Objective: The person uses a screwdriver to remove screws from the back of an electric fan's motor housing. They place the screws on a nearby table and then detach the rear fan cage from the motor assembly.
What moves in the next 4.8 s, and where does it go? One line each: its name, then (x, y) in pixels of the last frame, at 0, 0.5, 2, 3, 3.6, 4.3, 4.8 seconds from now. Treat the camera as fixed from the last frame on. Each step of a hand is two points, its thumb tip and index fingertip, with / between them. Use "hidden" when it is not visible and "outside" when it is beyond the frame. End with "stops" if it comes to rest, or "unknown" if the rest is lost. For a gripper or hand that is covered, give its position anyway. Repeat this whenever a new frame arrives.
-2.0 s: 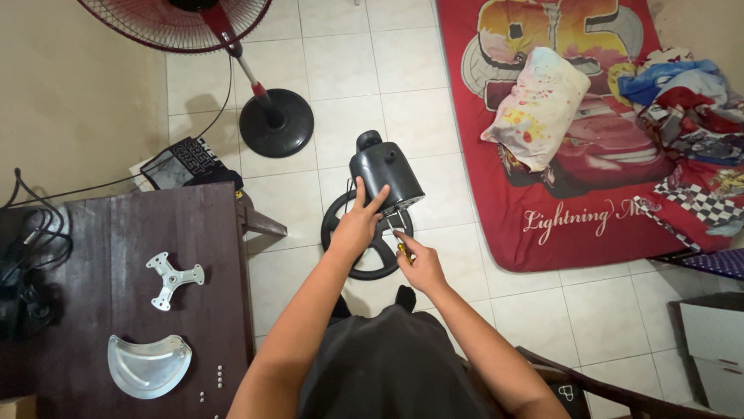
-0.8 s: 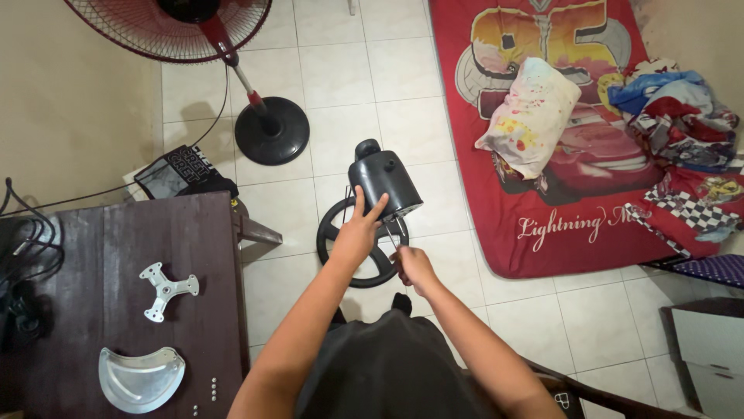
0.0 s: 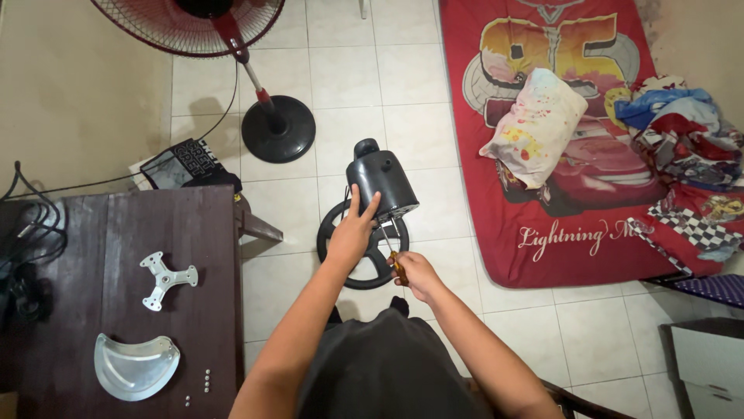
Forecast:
left hand: (373, 225)/(380, 194) (365, 223)/(375, 198) (367, 220)/(374, 220) stops
right hand: (399, 257)/(390, 261) (391, 258)/(395, 261) stops

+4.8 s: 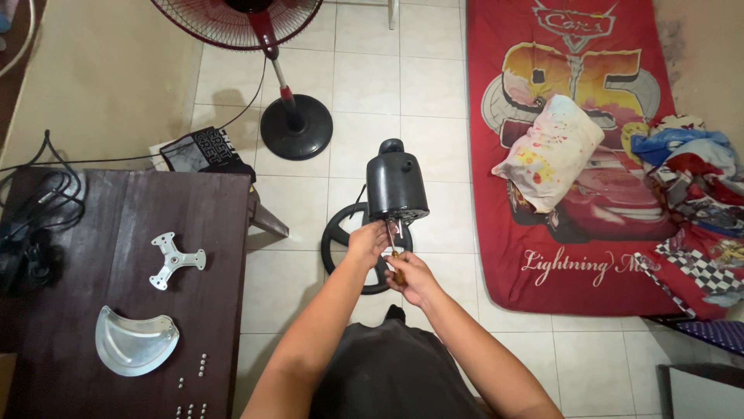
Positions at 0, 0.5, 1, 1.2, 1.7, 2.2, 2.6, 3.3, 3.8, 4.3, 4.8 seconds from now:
yellow-handled screwdriver: (395, 258) (395, 258) (397, 264) (376, 272) (248, 355) (157, 411) outside outside outside (132, 386) (282, 316)
small silver screw: hidden hidden (373, 251) (353, 273) (257, 354) (178, 405) outside hidden hidden hidden hidden
left hand: (381, 221)/(387, 222) (388, 223)/(388, 225) (367, 249)/(370, 248) (349, 275)/(352, 271) (257, 357)/(259, 353) (176, 412)/(182, 406) outside outside outside outside/(113, 418) (241, 338)/(241, 323)
right hand: (394, 259)/(397, 263) (400, 259)/(390, 266) (389, 273)/(396, 285) (363, 278)/(370, 286) (246, 364)/(239, 362) outside outside outside outside (127, 395)/(123, 390) (286, 326)/(279, 320)

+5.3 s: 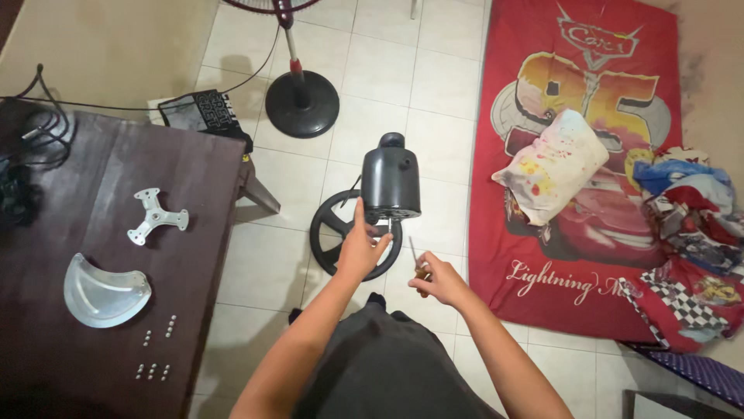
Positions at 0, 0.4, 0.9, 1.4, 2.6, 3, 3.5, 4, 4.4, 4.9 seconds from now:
yellow-handled screwdriver: (418, 265) (423, 257) (419, 259) (413, 256) (398, 235) stops
left hand: (389, 239)/(355, 200) (396, 227)/(368, 193) (388, 217)/(382, 180) (397, 202)/(407, 178) (387, 201)/(402, 178) stops
right hand: (409, 282)/(418, 268) (414, 262)/(422, 233) (411, 263)/(418, 237) (407, 260)/(415, 234) (390, 240)/(399, 226) (390, 241)/(398, 225) (399, 238)/(399, 222) stops

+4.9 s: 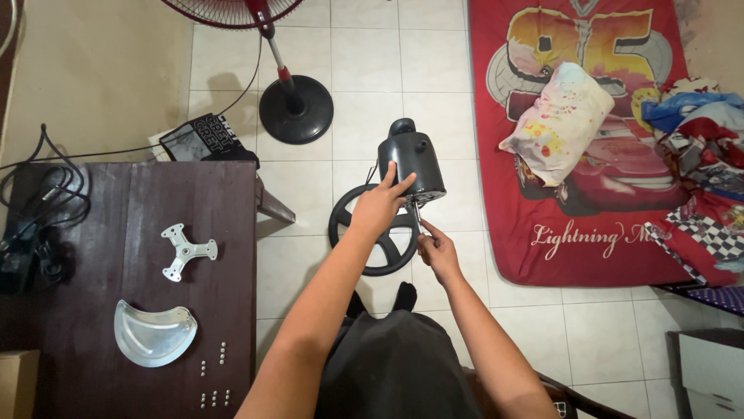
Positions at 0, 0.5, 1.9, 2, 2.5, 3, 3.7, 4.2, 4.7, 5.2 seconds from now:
left hand: (403, 202)/(415, 176) (403, 202)/(416, 176) (406, 202)/(405, 164) (407, 200)/(403, 166) (381, 201)/(376, 188) (416, 215)/(419, 215) (421, 218)/(426, 215) (412, 207)/(418, 204) stops
right hand: (420, 237)/(419, 222) (422, 237)/(423, 222) (426, 235)/(414, 242) (425, 236)/(417, 240) (428, 236)/(417, 240) (422, 234)/(431, 237) (432, 236)/(426, 242) stops

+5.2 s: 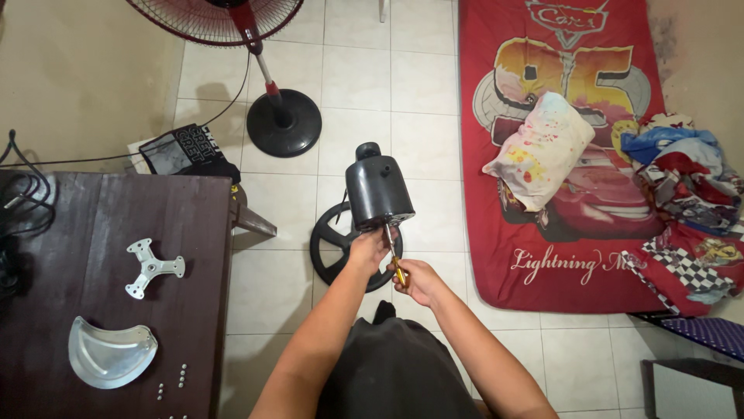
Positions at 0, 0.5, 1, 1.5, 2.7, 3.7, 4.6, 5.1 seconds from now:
yellow-handled screwdriver: (396, 263) (395, 262) (399, 259) (403, 263) (383, 286) outside (113, 418) (116, 414)
small silver screw: hidden hidden hidden hidden (354, 281) (165, 414) outside hidden
left hand: (382, 227)/(387, 226) (382, 228)/(384, 227) (382, 229)/(387, 229) (385, 231)/(390, 231) (349, 280)/(352, 278) outside/(168, 416) outside outside
right hand: (401, 261)/(393, 265) (401, 262)/(392, 267) (400, 255)/(397, 265) (398, 263)/(404, 267) (386, 297)/(391, 299) outside (118, 416)/(113, 416) (121, 409)/(113, 409)

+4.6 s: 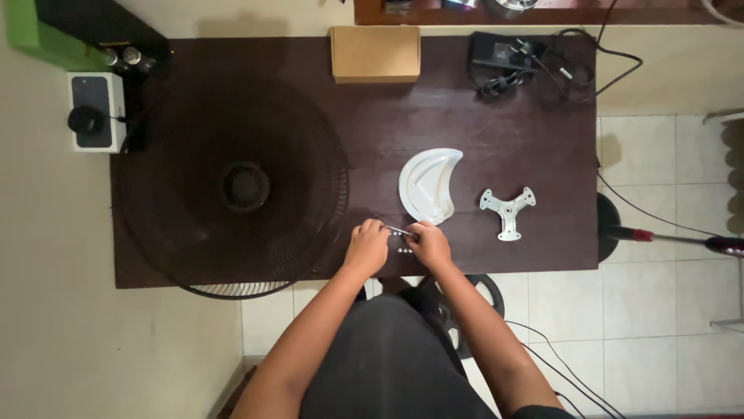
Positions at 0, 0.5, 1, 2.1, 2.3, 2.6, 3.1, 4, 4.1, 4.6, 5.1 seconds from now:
yellow-handled screwdriver: (405, 233) (407, 232) (452, 279) outside outside outside outside outside outside outside outside
left hand: (384, 241)/(388, 233) (386, 242)/(388, 234) (416, 276)/(422, 269) outside outside outside outside outside outside outside outside
right hand: (407, 238)/(407, 232) (411, 236)/(412, 229) (444, 274)/(450, 274) outside outside outside outside outside outside outside outside

